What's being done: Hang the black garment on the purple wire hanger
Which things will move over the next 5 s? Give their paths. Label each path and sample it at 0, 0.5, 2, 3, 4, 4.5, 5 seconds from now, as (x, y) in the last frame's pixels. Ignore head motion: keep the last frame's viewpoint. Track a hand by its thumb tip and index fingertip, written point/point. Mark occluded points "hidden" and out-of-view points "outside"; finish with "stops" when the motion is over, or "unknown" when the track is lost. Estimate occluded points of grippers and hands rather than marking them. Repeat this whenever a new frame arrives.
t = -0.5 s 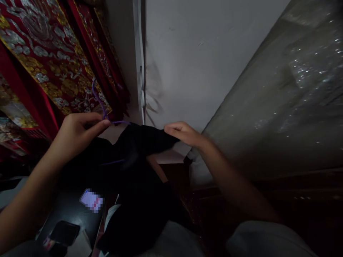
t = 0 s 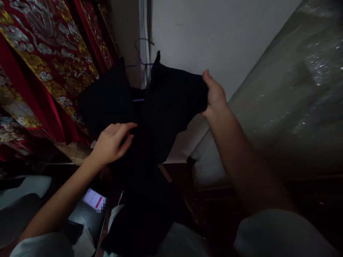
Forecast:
black garment: (145, 139) (148, 144) (150, 147) (148, 140) (143, 154) (143, 159) (154, 163)
purple wire hanger: (139, 79) (139, 88) (150, 102) stops
left hand: (130, 136)/(136, 126) (137, 134)/(138, 122) (149, 152)/(145, 148) (153, 152)/(152, 151) (146, 114)/(145, 117) unknown
right hand: (203, 67)/(191, 82) (200, 77)/(186, 89) (153, 151)/(154, 147) (152, 115)/(160, 122) (145, 113)/(153, 118) (145, 130)/(151, 134) (168, 141)/(168, 151)

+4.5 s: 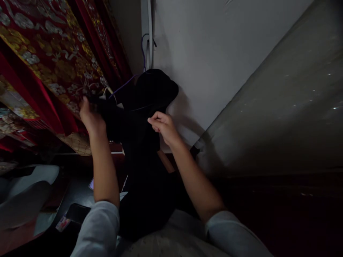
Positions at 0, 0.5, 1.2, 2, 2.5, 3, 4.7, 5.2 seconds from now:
black garment: (145, 150) (156, 153) (156, 178) (156, 175) (162, 159) (151, 168) (157, 138) (156, 142)
purple wire hanger: (137, 84) (137, 84) (137, 84) (137, 84) (137, 84) (137, 84) (147, 72) (145, 77)
right hand: (146, 119)/(153, 124) (172, 131)/(171, 141) (167, 129)/(159, 138) (172, 137)/(175, 139) (205, 96)/(205, 95) (167, 102)/(165, 108) unknown

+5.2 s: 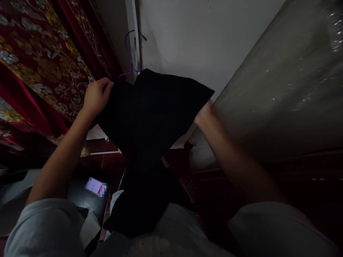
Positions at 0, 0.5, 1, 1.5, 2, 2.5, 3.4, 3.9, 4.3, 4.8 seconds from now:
black garment: (147, 139) (142, 150) (136, 166) (144, 138) (150, 146) (152, 138) (150, 138) (150, 138) (150, 138) (149, 134)
purple wire hanger: (132, 75) (98, 83) (124, 115) (145, 67) (146, 82) stops
left hand: (115, 82)/(112, 90) (113, 89)/(108, 86) (151, 109)/(144, 103) (119, 100)/(122, 95) (148, 136)/(149, 136) (152, 141)/(145, 154) (149, 148)/(149, 150) (150, 151)/(151, 153) (151, 154)/(151, 156) (154, 144)/(154, 146)
right hand: (194, 79)/(176, 91) (184, 80)/(159, 98) (148, 109)/(144, 93) (180, 86)/(185, 64) (177, 105)/(187, 78) (156, 138)/(156, 148) (156, 138)/(155, 144) (157, 137)/(155, 144) (154, 139)/(154, 146) (158, 137)/(157, 144)

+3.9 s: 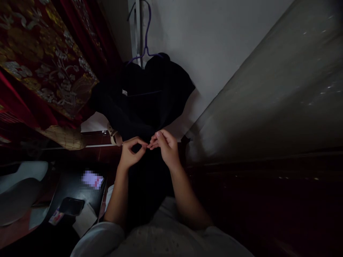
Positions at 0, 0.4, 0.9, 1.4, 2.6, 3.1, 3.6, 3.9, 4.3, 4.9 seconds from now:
black garment: (147, 132) (148, 131) (147, 128) (148, 126) (143, 135) (140, 142) (150, 145) (150, 166) (143, 170) (140, 161)
left hand: (147, 146)/(148, 147) (149, 149)/(149, 151) (152, 138)/(152, 141) (149, 132)/(147, 135) (139, 59)/(134, 63) unknown
right hand: (156, 131)/(153, 139) (153, 133)/(152, 141) (157, 131)/(155, 138) (146, 129)/(145, 138) (151, 86)/(152, 98) (145, 128)/(144, 138) (178, 124)/(176, 133) (166, 124)/(161, 124) (139, 143)/(137, 137) (153, 85)/(150, 88)

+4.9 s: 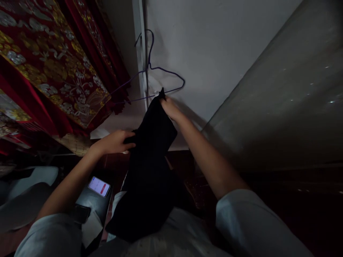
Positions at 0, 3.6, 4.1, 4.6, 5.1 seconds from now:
black garment: (147, 168) (146, 146) (149, 143) (154, 141) (150, 133)
purple wire hanger: (147, 83) (138, 91) (148, 79) (150, 79) (146, 84)
left hand: (135, 145)/(135, 144) (106, 92)/(103, 83) (141, 132)/(150, 117) (145, 131)/(144, 127) (146, 138)/(146, 135)
right hand: (159, 95)/(156, 98) (212, 56)/(202, 72) (217, 69)/(207, 77) (216, 72)/(207, 79) (150, 141)/(153, 144)

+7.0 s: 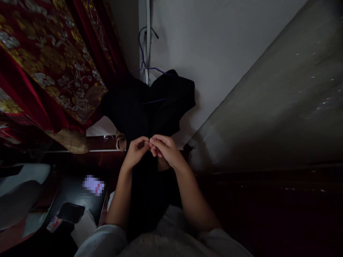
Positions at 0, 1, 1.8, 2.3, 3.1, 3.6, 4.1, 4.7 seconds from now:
black garment: (148, 133) (143, 143) (139, 143) (149, 166) (148, 160) (141, 154) (144, 156) (147, 141)
purple wire hanger: (148, 80) (148, 80) (148, 80) (148, 80) (148, 80) (148, 80) (156, 79) (151, 77)
left hand: (153, 144)/(153, 144) (153, 88)/(153, 90) (106, 123)/(113, 127) (146, 134)/(147, 135) (148, 137)/(140, 136) (122, 124)/(119, 126) (112, 122)/(110, 127) (115, 91)/(121, 89)
right hand: (149, 138)/(150, 147) (153, 82)/(155, 95) (145, 131)/(147, 139) (156, 137)/(159, 128) (180, 92)/(180, 99) (159, 91)/(161, 101) (167, 95)/(181, 99) (191, 81)/(195, 71)

